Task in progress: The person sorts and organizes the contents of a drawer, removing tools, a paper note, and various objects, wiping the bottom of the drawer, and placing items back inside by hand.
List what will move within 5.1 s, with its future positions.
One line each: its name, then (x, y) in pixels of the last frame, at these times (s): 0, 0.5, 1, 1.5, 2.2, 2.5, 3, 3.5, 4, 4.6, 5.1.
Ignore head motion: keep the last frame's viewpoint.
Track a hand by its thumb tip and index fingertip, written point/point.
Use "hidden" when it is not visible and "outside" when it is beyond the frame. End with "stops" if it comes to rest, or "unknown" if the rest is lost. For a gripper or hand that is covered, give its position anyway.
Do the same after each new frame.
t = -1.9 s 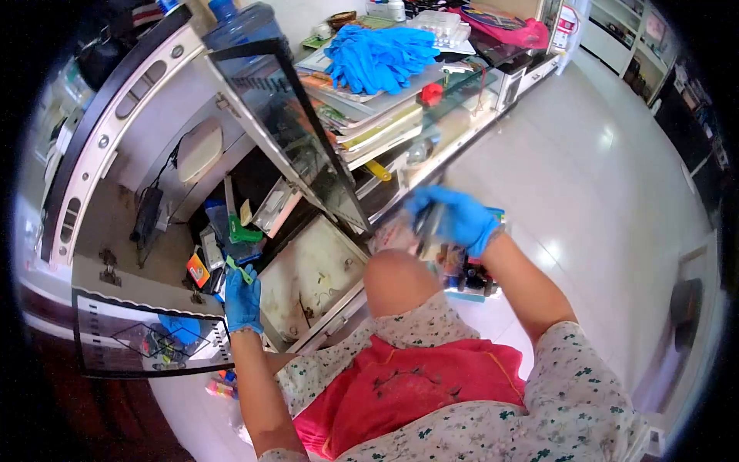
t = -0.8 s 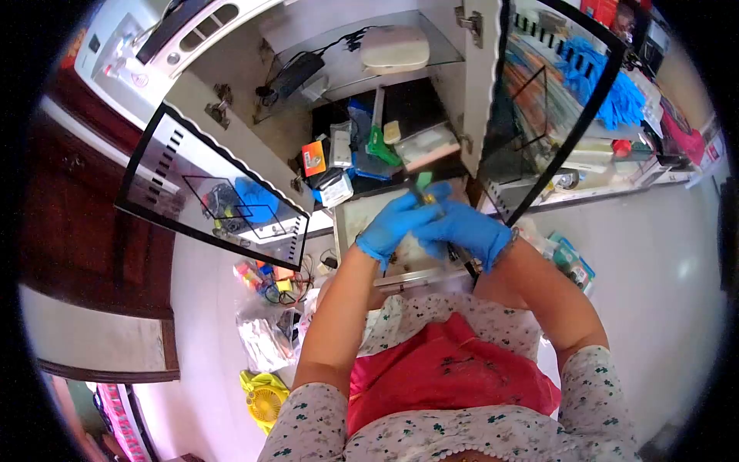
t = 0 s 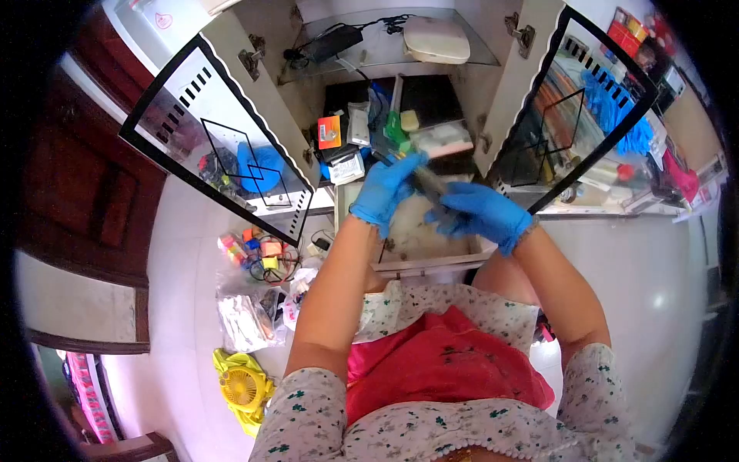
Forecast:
bundle of slender metal tools: (423, 181) (566, 244) (589, 211) hidden hidden hidden hidden hidden hidden hidden hidden
small light green plastic piece: (406, 148) (410, 146) (416, 151) (423, 157) (432, 164) (436, 167) (488, 200) (470, 227) (583, 222) hidden hidden
left hand: (425, 162)/(428, 161) (412, 142)/(435, 145) (412, 149)/(425, 151) (395, 169)/(397, 172) (387, 167)/(394, 168) (443, 184)/(429, 155) (482, 209)/(488, 193) (460, 227)/(473, 217) (439, 184)/(444, 180) (451, 183)/(447, 182) (444, 184)/(441, 183)
right hand: (438, 201)/(430, 203) (588, 264)/(573, 246) (594, 210)/(584, 218) (572, 195)/(570, 197) (581, 220)/(579, 216) (551, 238)/(550, 231) (534, 227)/(528, 207) (489, 218)/(477, 222) (588, 230)/(583, 226) (570, 207)/(568, 206) (567, 208)/(562, 209)

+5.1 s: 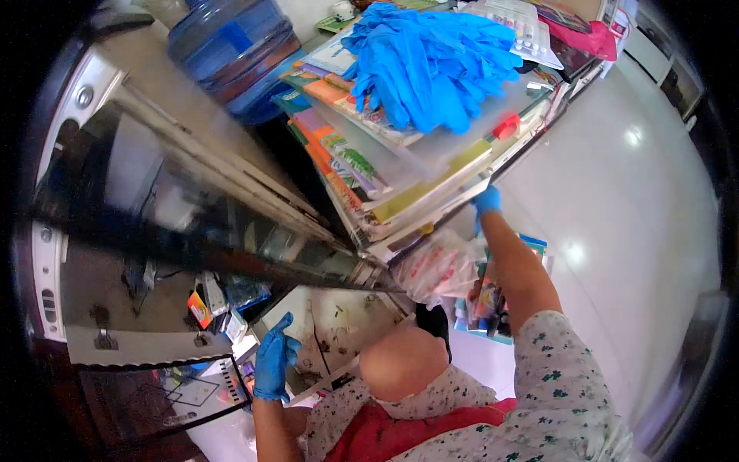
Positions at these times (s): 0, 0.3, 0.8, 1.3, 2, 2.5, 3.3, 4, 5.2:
white paper note: hidden hidden hidden (302, 327) (308, 308) (270, 346) (260, 350) stops
left hand: (281, 332)/(287, 320) (257, 337)/(262, 323) (243, 361)/(239, 344) (292, 338)/(286, 327) (313, 326)/(309, 321) (285, 364)/(278, 362) (253, 349)/(257, 346) (238, 348)/(244, 346) (252, 354)/(254, 347)
right hand: (477, 184)/(473, 187) (483, 238)/(480, 246) (325, 382)/(312, 361) (299, 330)/(297, 317) (287, 328)/(289, 323) (270, 345)/(277, 342) (262, 345)/(259, 336) (266, 334)/(261, 324) (260, 336)/(246, 309)

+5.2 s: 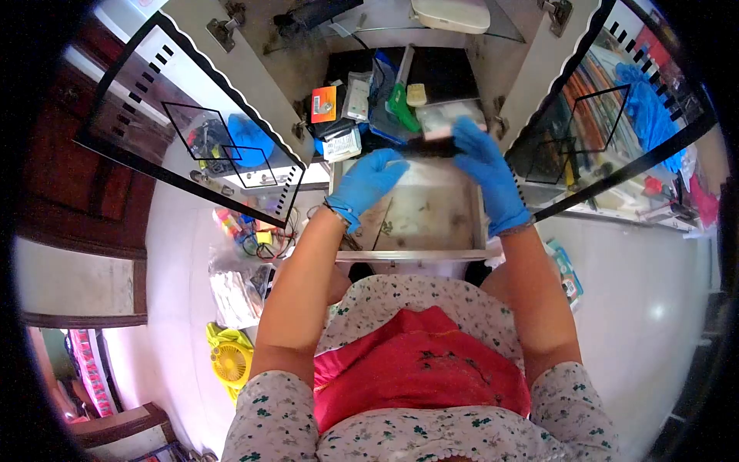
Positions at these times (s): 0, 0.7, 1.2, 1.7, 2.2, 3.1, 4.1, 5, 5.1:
white paper note: (413, 170) (424, 167) (420, 166) (419, 160) (420, 156) (420, 157) (420, 157) (474, 158) (475, 160)
left hand: (405, 168)/(403, 166) (412, 162)/(415, 155) (403, 158)/(405, 151) (401, 153)/(397, 139) (397, 148)/(396, 134) (392, 146)/(392, 133) (388, 145)/(388, 133) (443, 212)/(469, 198) (444, 214)/(474, 199)
right hand: (460, 155)/(463, 126) (445, 165)/(435, 161) (449, 155)/(445, 160) (455, 151)/(449, 154) (458, 150)/(449, 151) (459, 150)/(451, 149) (460, 151)/(453, 148) (470, 153)/(458, 151) (472, 155)/(457, 153)

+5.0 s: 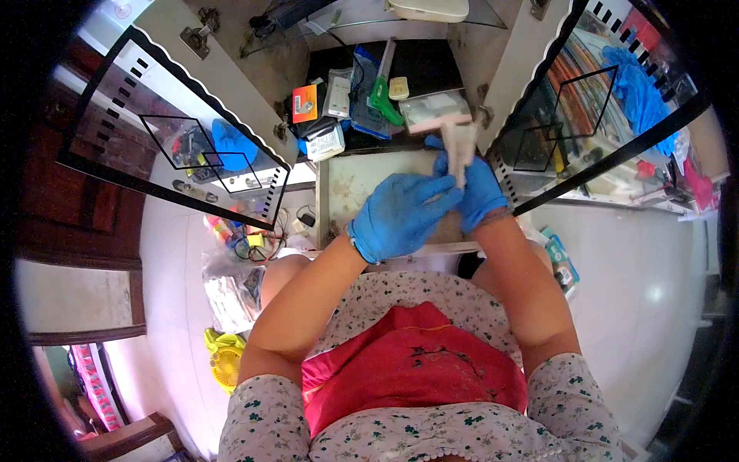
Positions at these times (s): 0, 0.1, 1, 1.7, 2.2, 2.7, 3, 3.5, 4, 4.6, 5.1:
white paper note: (458, 150) (459, 152) (408, 157) (408, 147) (402, 145) (399, 146) (390, 146) (385, 143) (403, 152) (402, 147) (407, 148)
left hand: (427, 207)/(454, 192) (429, 210)/(458, 193) (394, 157)/(395, 141) (387, 147)/(382, 124) (381, 144)/(383, 126) (398, 158)/(399, 146) (382, 147)/(384, 137) (382, 149)/(385, 143) (390, 151)/(394, 147) (384, 145)/(387, 141) (390, 152)/(390, 143)
right hand: (454, 145)/(442, 143) (456, 147)/(441, 146) (426, 149)/(417, 148) (439, 143)/(434, 146) (434, 148)/(429, 150) (406, 155)/(411, 151) (417, 156)/(413, 152) (403, 165)/(413, 139) (430, 148)/(428, 148) (436, 142)/(432, 141) (446, 138)/(438, 134)

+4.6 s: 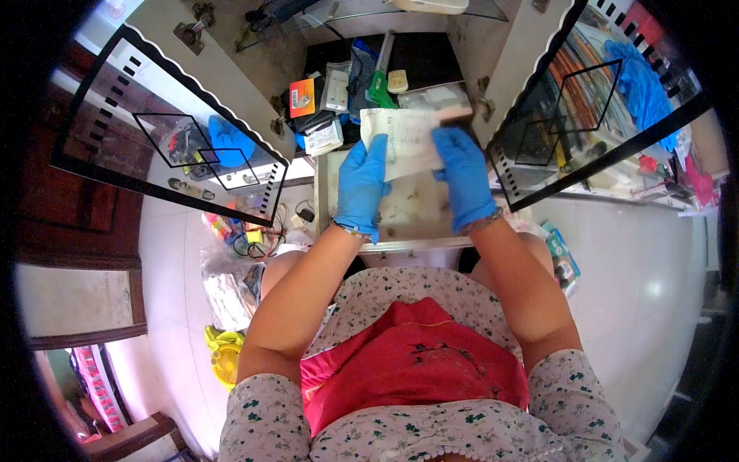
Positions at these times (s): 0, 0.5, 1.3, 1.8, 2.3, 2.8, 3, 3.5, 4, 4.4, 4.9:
white paper note: (402, 141) (407, 141) (407, 142) (390, 137) (372, 122) (272, 271) hidden hidden hidden hidden hidden
left hand: (383, 139)/(386, 135) (389, 146)/(390, 137) (383, 145)/(389, 139) (374, 139)/(380, 133) (356, 130)/(362, 121) (265, 276)/(266, 263) (282, 284)/(281, 278) (272, 254)/(270, 244) (322, 194)/(325, 181) (366, 224)/(369, 217) (369, 220)/(368, 219)
right hand: (437, 135)/(432, 134) (447, 131)/(439, 127) (449, 127)/(442, 132) (449, 127)/(431, 130) (449, 130)/(429, 131) (449, 144)/(431, 144) (454, 148)/(435, 151) (459, 144)/(444, 140) (474, 150)/(464, 132) (467, 141)/(450, 138) (465, 145)/(451, 147)

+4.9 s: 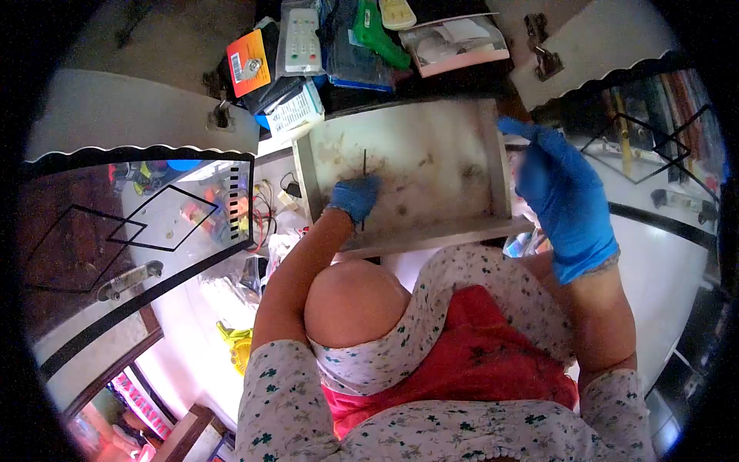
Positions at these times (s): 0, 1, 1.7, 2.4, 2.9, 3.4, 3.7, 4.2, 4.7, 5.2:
small shiny metal piece: hidden hidden hidden (381, 182) (389, 179) (397, 177) (397, 154) (409, 199) (422, 192) hidden
left hand: (373, 191)/(370, 188) (405, 204)/(401, 199) (383, 185)/(392, 184) (378, 181)/(390, 176) (420, 221)/(420, 217) (406, 180)/(409, 175) (396, 163)/(403, 130) (400, 230)/(379, 149) (422, 222)/(409, 198) (279, 254)/(281, 255)
right hand: (548, 138)/(513, 126) (548, 145)/(519, 135) (559, 147)/(530, 137) (546, 162)/(522, 139) (548, 143)/(518, 129) (528, 145)/(494, 136) (469, 160)/(444, 152) (433, 180)/(405, 179) (442, 178)/(413, 181) (524, 118)/(490, 105)

